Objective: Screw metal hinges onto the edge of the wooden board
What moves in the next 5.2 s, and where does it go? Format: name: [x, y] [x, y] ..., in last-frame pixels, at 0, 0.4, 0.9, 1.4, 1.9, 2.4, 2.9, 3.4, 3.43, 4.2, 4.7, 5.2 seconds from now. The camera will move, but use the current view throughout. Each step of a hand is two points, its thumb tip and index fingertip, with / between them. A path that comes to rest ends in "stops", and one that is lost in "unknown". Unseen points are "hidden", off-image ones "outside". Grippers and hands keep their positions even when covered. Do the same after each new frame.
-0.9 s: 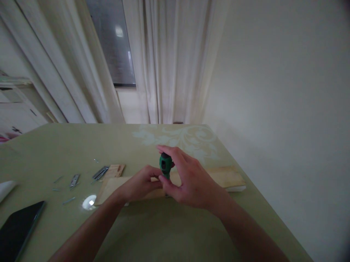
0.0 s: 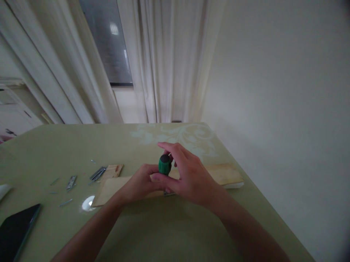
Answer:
green and black screwdriver: [165, 167] [162, 163] [167, 161] [166, 162] [164, 163] [175, 154] stops
left hand: [168, 184]/[165, 186] [168, 184]/[165, 185] [168, 185]/[168, 188] [167, 182]/[164, 185] [167, 181]/[163, 184] [162, 191]/[168, 196] [166, 190]/[165, 193] [166, 190]/[163, 192] [166, 191]/[163, 192] [167, 187]/[165, 190] [113, 160]/[109, 166] [85, 176]/[87, 177]
right hand: [156, 175]/[156, 146] [158, 172]/[156, 146] [162, 170]/[157, 143] [160, 170]/[159, 142] [161, 170]/[159, 141] [170, 160]/[171, 138] [168, 161]/[170, 139] [169, 161]/[170, 140] [169, 161]/[170, 140] [169, 161]/[170, 140] [169, 159]/[170, 140] [169, 160]/[165, 144]

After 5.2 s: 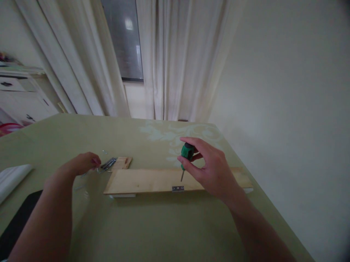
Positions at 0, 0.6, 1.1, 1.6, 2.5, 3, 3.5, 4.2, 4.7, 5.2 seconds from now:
green and black screwdriver: [187, 154] [186, 158] [186, 158] [188, 163] [191, 166] [196, 162] [190, 166] [195, 170] stops
left hand: [96, 164]/[99, 166] [183, 178]/[186, 182] [182, 182]/[185, 185] [182, 183]/[184, 188] [182, 193]/[181, 193] stops
right hand: [181, 158]/[179, 141] [181, 162]/[177, 146] [180, 162]/[176, 147] [184, 167]/[179, 152] [185, 170]/[179, 147] [183, 163]/[190, 155] [183, 169]/[182, 160] [186, 169]/[184, 164] [186, 169]/[184, 161] [188, 167]/[188, 163]

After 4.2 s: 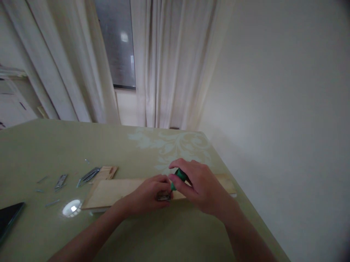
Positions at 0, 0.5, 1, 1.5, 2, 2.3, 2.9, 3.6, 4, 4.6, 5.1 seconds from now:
green and black screwdriver: [179, 177] [178, 176] [179, 174] [181, 175] [177, 173] [174, 170] [175, 172] [172, 172] [174, 173] [179, 177] [178, 175]
left hand: [166, 202]/[171, 199] [167, 203]/[171, 199] [166, 203]/[170, 200] [170, 200]/[173, 197] [170, 191]/[171, 198] [170, 193]/[171, 198] [172, 195]/[170, 196] [172, 195]/[173, 198] [172, 196]/[171, 200] [172, 202]/[172, 199] [170, 202]/[171, 200]
right hand: [171, 177]/[170, 172] [171, 177]/[169, 169] [173, 175]/[174, 170] [173, 174]/[175, 174] [170, 174]/[168, 160] [168, 175]/[166, 151] [167, 177]/[168, 161] [165, 176]/[168, 162] [168, 179]/[168, 162] [169, 176]/[174, 173] [169, 172]/[172, 172]

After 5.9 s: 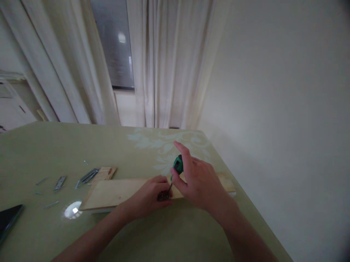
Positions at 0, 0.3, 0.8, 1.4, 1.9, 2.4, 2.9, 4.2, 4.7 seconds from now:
green and black screwdriver: [177, 167] [167, 181] [169, 172] [173, 170] [173, 171] [170, 171] [172, 169] [175, 169] [170, 171]
right hand: [172, 169]/[173, 146] [165, 187]/[154, 171] [167, 178]/[160, 161] [162, 175]/[167, 160] [172, 180]/[165, 149] [168, 180]/[166, 155] [169, 178]/[165, 154] [165, 173]/[166, 157] [163, 177]/[158, 157]

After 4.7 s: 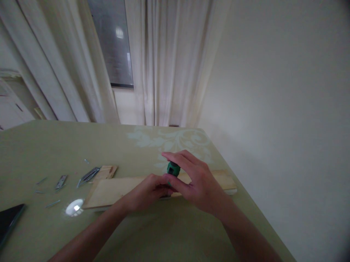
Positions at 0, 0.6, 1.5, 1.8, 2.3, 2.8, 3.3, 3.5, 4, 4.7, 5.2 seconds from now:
left hand: [174, 192]/[176, 197] [172, 192]/[175, 195] [174, 191]/[175, 191] [171, 188]/[169, 193] [171, 187]/[170, 191] [170, 188]/[169, 193] [171, 184]/[170, 191] [171, 183]/[170, 191] [171, 183]/[171, 191] [171, 185]/[172, 193] [169, 187]/[171, 196]
right hand: [166, 176]/[161, 156] [172, 173]/[166, 152] [168, 176]/[167, 152] [164, 179]/[167, 154] [164, 178]/[168, 154] [164, 180]/[167, 153] [169, 176]/[166, 159] [170, 175]/[168, 158] [171, 175]/[169, 159] [172, 175]/[170, 159] [171, 179]/[176, 167]

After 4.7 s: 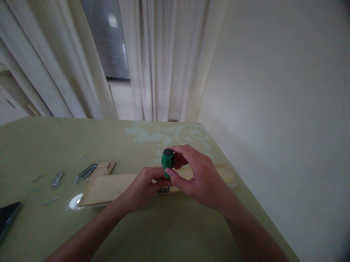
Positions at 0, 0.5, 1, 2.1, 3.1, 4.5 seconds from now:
green and black screwdriver: [168, 161] [172, 165] [173, 164] [172, 160] [176, 163] [179, 163]
left hand: [169, 180]/[170, 188] [167, 183]/[169, 191] [168, 181]/[169, 189] [172, 182]/[172, 185] [172, 182]/[170, 183] [167, 189]/[168, 192]
right hand: [169, 171]/[167, 155] [168, 175]/[173, 163] [173, 171]/[168, 156] [172, 169]/[168, 142] [169, 168]/[171, 142] [173, 167]/[173, 154]

